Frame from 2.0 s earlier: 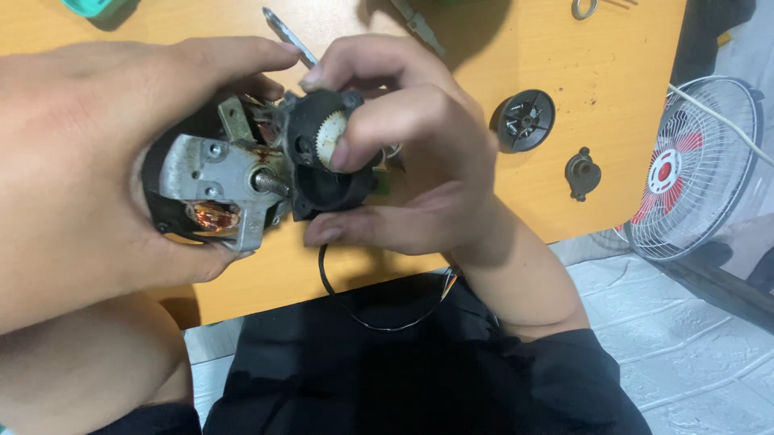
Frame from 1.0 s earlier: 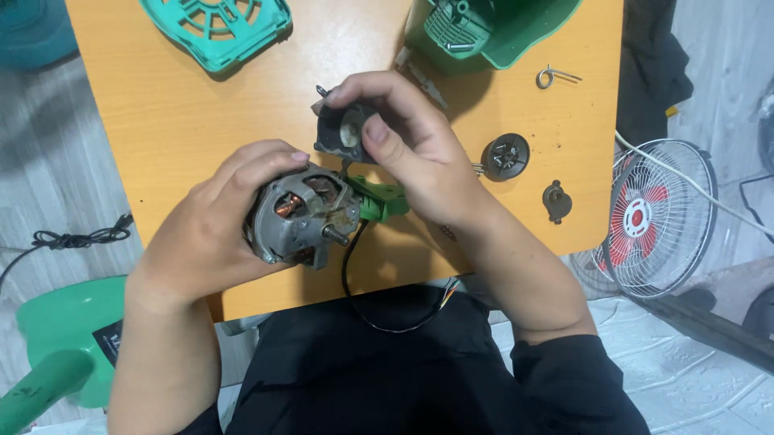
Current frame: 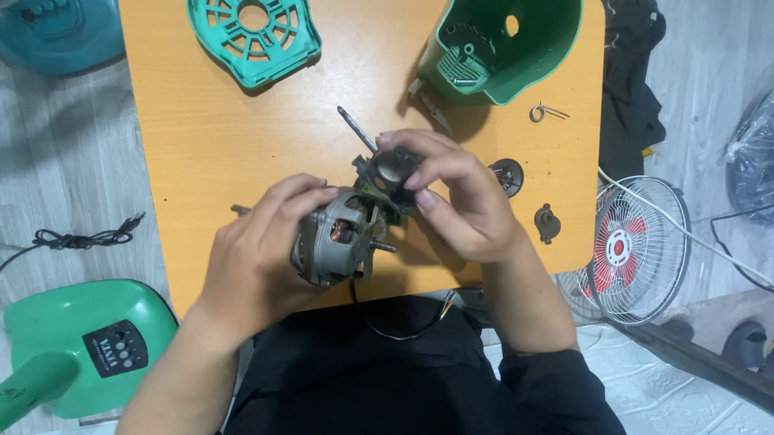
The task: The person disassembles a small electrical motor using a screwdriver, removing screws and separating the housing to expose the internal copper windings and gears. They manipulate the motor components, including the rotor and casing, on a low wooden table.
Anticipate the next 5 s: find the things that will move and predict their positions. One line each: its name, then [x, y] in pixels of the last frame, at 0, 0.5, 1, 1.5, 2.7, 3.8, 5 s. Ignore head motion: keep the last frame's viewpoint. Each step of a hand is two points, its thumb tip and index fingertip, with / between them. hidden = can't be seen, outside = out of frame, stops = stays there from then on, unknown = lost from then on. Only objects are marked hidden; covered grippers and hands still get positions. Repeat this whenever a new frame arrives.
metal fan motor with green bracket and cable: [335, 237] [340, 231] [336, 237] [330, 234] [474, 291] [559, 259] [519, 292]
black gearbox with white gear: [392, 173] [408, 211] [392, 221] [398, 210] outside outside outside
left hand: [333, 273]/[329, 191] [350, 256]/[314, 187] [355, 266]/[316, 188] [359, 260]/[311, 193] [467, 235]/[346, 387] [571, 201]/[589, 262] [461, 411]/[595, 181]
right hand: [417, 200]/[413, 185] [429, 227]/[430, 215] [402, 261]/[421, 242] [412, 243]/[440, 236] outside outside outside

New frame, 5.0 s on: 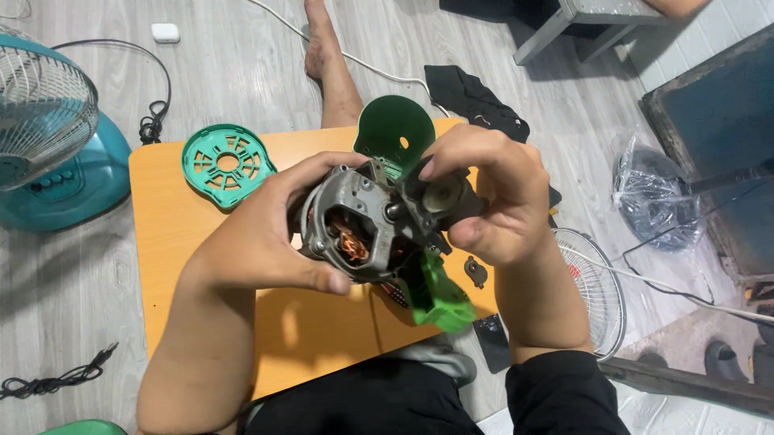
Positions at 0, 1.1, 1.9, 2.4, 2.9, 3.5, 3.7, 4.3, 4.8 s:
metal fan motor with green bracket and cable: [351, 222] [334, 241] [332, 249] [304, 232] [300, 229] [299, 234] [302, 237] [314, 254] [290, 228]
black gearbox with white gear: [440, 201] [401, 257] [402, 268] [401, 245] [397, 236] [395, 248] [398, 250] [387, 279] [344, 268]
left hand: [342, 296]/[369, 170] [336, 326]/[358, 186] [337, 334]/[356, 194] [296, 306]/[333, 176] [285, 299]/[330, 175] [283, 305]/[330, 183] [296, 315]/[328, 183] [318, 336]/[329, 194] [248, 296]/[321, 169]
right hand: [448, 230]/[432, 174] [373, 303]/[387, 237] [375, 314]/[390, 266] [394, 297]/[405, 227] [398, 274]/[401, 216] [379, 288]/[403, 221] [379, 286]/[405, 224] [346, 331]/[380, 241] [364, 325]/[366, 246]

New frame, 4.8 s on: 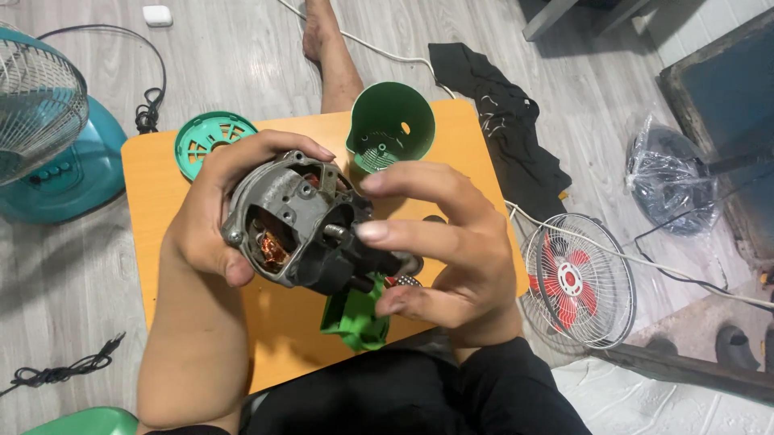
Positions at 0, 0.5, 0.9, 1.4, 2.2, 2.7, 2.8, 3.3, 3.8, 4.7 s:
metal fan motor with green bracket and cable: [288, 217] [289, 228] [299, 224] [313, 239] [312, 239] [320, 235] [324, 236] [303, 228] [294, 216] [290, 206]
black gearbox with white gear: [342, 257] [342, 254] [376, 254] [385, 268] [424, 260] [410, 251] [411, 251] [405, 216] [393, 205] [388, 210]
left hand: [245, 285]/[320, 157] [244, 295]/[328, 164] [273, 294]/[331, 162] [308, 324]/[337, 178] [333, 330]/[316, 176] [351, 320]/[329, 175] [348, 315]/[332, 176] [307, 307]/[315, 169] [263, 274]/[314, 160] [285, 275]/[306, 153]
right hand: [363, 315]/[364, 235] [358, 309]/[365, 237] [398, 294]/[414, 285] [387, 311]/[399, 269] [447, 279]/[443, 282] [396, 302]/[398, 280] [384, 307]/[397, 282] [414, 251]/[431, 232] [403, 235]/[413, 208] [394, 246]/[411, 219]

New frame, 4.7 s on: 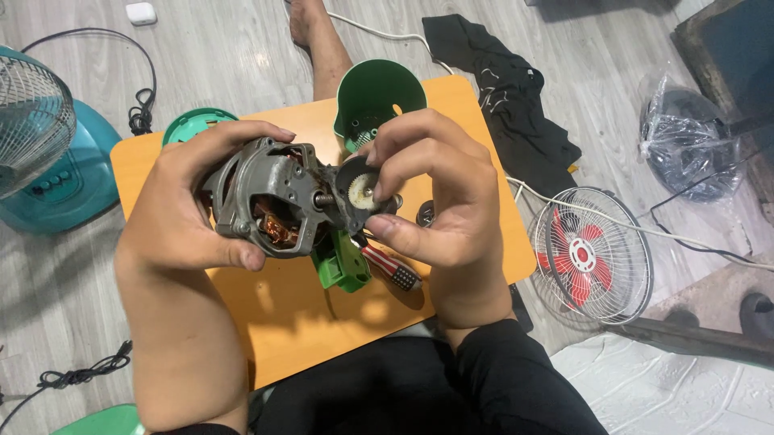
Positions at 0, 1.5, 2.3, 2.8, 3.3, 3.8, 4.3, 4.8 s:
metal fan motor with green bracket and cable: [269, 198] [167, 233] [185, 268] [99, 350] [162, 398] [220, 344] [228, 326] [287, 293]
black gearbox with white gear: [362, 195] [277, 206] [255, 245] [142, 293] [218, 347] [272, 304] [266, 311] [331, 275]
screwdriver with American flag handle: [373, 255] [373, 255] [373, 255] [373, 255] [373, 255] [334, 219] [436, 222] [462, 243]
left hand: [269, 269]/[281, 143] [207, 302]/[153, 170] [217, 314]/[170, 226] [136, 392]/[107, 367] [161, 421]/[106, 384] [260, 361]/[178, 313] [231, 370]/[211, 292] [298, 326]/[287, 261]
right hand: [370, 232]/[387, 203] [294, 245]/[297, 212] [368, 214]/[367, 195] [378, 211]/[379, 195] [433, 252]/[436, 238] [406, 279]/[405, 258] [515, 295]/[522, 265] [550, 181]/[556, 194]

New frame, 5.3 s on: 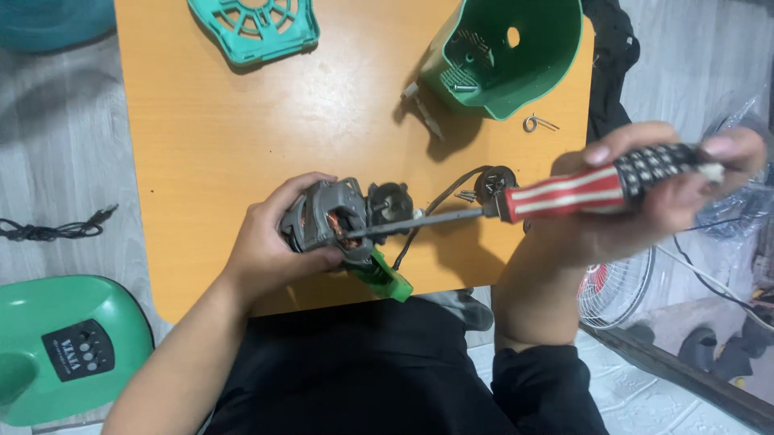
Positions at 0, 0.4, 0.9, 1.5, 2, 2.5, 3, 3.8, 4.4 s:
screwdriver with American flag handle: [508, 205] [497, 165] [479, 161] [475, 159] [474, 159] [490, 177] [497, 186] [498, 187] [501, 201]
left hand: [345, 264]/[335, 183] [339, 254]/[337, 183] [338, 253]/[342, 182] [342, 254]/[342, 184] [341, 255]/[341, 183] [342, 261]/[344, 188] [344, 256]/[347, 186] [342, 254]/[349, 189] [344, 249]/[347, 185]
right hand: [690, 191]/[708, 144] [625, 118]/[631, 85] [601, 113]/[598, 86] [594, 109]/[587, 80] [591, 110]/[586, 84] [638, 169]/[624, 103] [629, 155]/[621, 85] [640, 133]/[607, 105] [608, 189]/[623, 133]

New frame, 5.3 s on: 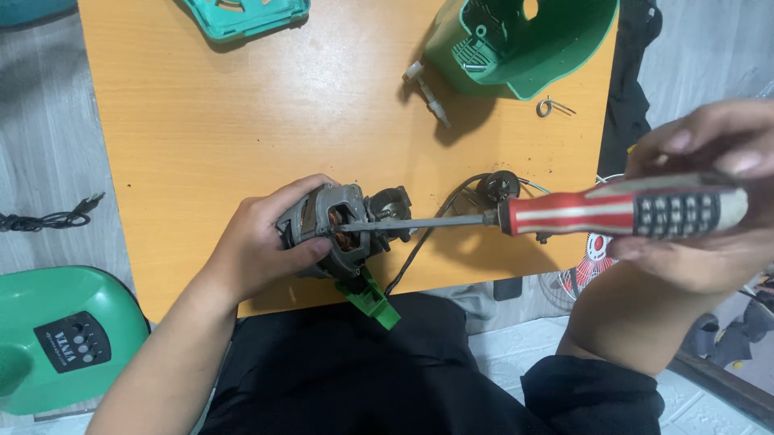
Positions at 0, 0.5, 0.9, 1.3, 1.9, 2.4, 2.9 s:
black gearbox with white gear: [388, 213] [389, 212] [390, 214] [394, 216] [393, 217] [379, 226] [392, 221]
screwdriver with American flag handle: [510, 216] [511, 216] [508, 197] [564, 188] [419, 184] [417, 176] [417, 176]
left hand: [328, 250]/[335, 187] [336, 249]/[337, 187] [333, 251]/[337, 188] [338, 255]/[339, 187] [346, 262]/[340, 188] [341, 264]/[342, 191] [343, 270]/[341, 191]
right hand: [617, 229]/[708, 152] [630, 234]/[703, 164] [623, 229]/[674, 162] [647, 219]/[699, 221] [437, 232]/[436, 233] [347, 269]/[334, 217] [406, 230]/[407, 197]

